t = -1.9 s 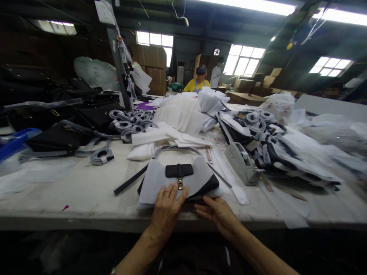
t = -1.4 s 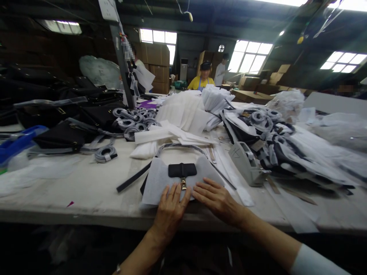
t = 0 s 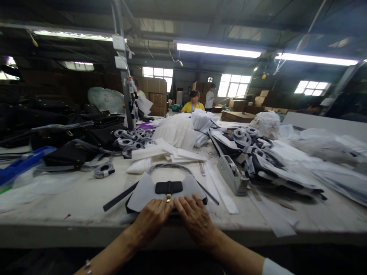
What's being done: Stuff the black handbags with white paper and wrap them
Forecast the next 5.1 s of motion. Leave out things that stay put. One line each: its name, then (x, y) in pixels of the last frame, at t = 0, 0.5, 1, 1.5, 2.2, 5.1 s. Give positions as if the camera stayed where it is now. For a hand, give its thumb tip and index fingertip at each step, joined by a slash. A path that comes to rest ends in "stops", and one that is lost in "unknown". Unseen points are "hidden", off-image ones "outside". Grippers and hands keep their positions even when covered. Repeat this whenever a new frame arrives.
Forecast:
black handbag with gold clasp and tissue-covered flap: (168, 196) (160, 190) (159, 190) (158, 191) (158, 192) (154, 182)
left hand: (165, 208)/(174, 201) (155, 202)/(165, 190) (155, 201)/(165, 193) (153, 208)/(164, 198) (153, 207)/(165, 198) (149, 196)/(157, 186)
right hand: (182, 209)/(175, 199) (172, 195)/(169, 190) (177, 205)/(171, 196) (226, 192)/(225, 195) (228, 188)/(226, 190) unknown

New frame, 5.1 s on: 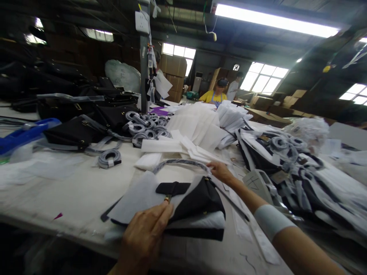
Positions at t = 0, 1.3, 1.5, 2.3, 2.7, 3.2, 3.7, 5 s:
black handbag with gold clasp and tissue-covered flap: (169, 201) (179, 209) (180, 210) (171, 210) (171, 208) (172, 208) stops
thin white paper strip: hidden hidden hidden (196, 164) (203, 194) (201, 217) (204, 218) (200, 251)
left hand: (161, 224)/(173, 210) (183, 239)/(193, 227) (184, 239)/(193, 228) (171, 236)/(182, 225) (175, 232)/(184, 220) (183, 237)/(187, 224) (180, 239)/(199, 227) (187, 242)/(201, 236)

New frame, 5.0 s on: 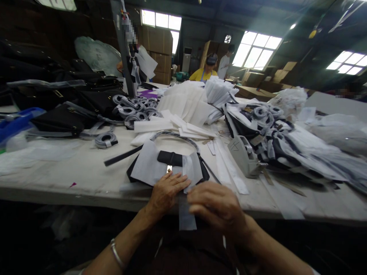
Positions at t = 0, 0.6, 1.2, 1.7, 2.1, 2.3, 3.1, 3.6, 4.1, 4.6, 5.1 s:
thin white paper strip: (188, 187) (189, 176) (189, 172) (188, 175) (187, 185) (188, 188) (189, 176) (189, 172) (189, 167) (189, 171) (188, 173)
right hand: (188, 208)/(185, 206) (193, 179)/(193, 180) (190, 189)/(190, 189) (194, 207)/(190, 203) (190, 207)/(184, 206) (193, 206)/(187, 208) (200, 194)/(191, 195) (207, 157)/(207, 162) (203, 186)/(192, 172) (188, 172)/(188, 176) (187, 174)/(189, 174)

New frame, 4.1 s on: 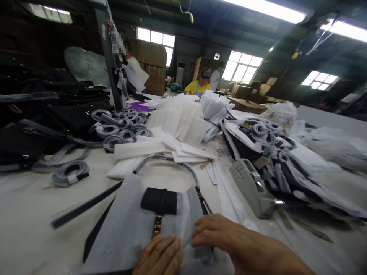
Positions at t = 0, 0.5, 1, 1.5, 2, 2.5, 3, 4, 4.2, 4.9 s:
thin white paper strip: (186, 222) (188, 226) (187, 228) (184, 224) (180, 217) (180, 215) (182, 216) (189, 232) (190, 234) (185, 220)
piece of clear tape: hidden hidden hidden hidden hidden hidden (285, 215) (180, 229) (181, 230) (183, 219)
left hand: (174, 255)/(184, 252) (176, 253)/(183, 246) (177, 261)/(186, 246) (176, 265)/(188, 250) (181, 265)/(188, 248) (182, 269)/(188, 250) (180, 265)/(187, 251) (180, 263)/(185, 250) (180, 262)/(185, 249) (178, 267)/(185, 251)
right hand: (211, 274)/(192, 244) (184, 224)/(185, 232) (184, 223)/(187, 224) (180, 222)/(184, 222) (255, 187)/(252, 188) unknown

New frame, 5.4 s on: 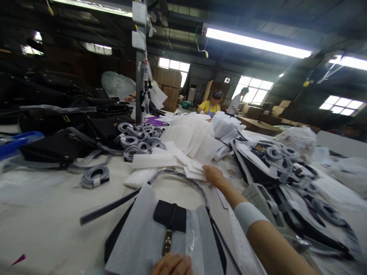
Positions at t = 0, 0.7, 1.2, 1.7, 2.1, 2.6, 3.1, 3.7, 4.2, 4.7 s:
white rectangular foam pad: (199, 173) (179, 202) (161, 216) (154, 221) (149, 225) (155, 232) (157, 245) (161, 252) (164, 248) (165, 246)
right hand: (202, 171)/(203, 169) (191, 205)/(187, 195) (203, 234)/(205, 221) (196, 241)/(201, 238) (196, 248)/(204, 245) (201, 248)/(204, 247) (201, 248)/(205, 247) (204, 251)/(206, 247) (200, 255)/(204, 247) (201, 258)/(198, 247)

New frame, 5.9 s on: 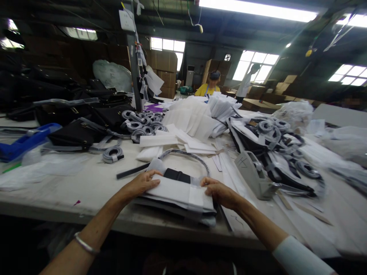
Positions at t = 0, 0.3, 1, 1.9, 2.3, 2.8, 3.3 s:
black handbag with gold clasp and tissue-covered flap: (174, 192) (175, 194) (177, 185) (186, 184) stops
thin white paper strip: (196, 195) (195, 197) (198, 179) (202, 185) stops
white rectangular foam pad: (179, 192) (179, 195) (181, 188) (192, 186) stops
left hand: (161, 181)/(161, 177) (161, 185)/(162, 183) (165, 187)/(165, 187) (164, 200)/(164, 203) (167, 206)/(177, 191) (163, 201)/(173, 193) (165, 205)/(173, 193)
right hand: (208, 194)/(203, 187) (208, 197)/(203, 191) (197, 201)/(183, 187) (181, 199)/(172, 188) (180, 201)/(173, 189) (178, 199)/(173, 187) (175, 207)/(173, 189)

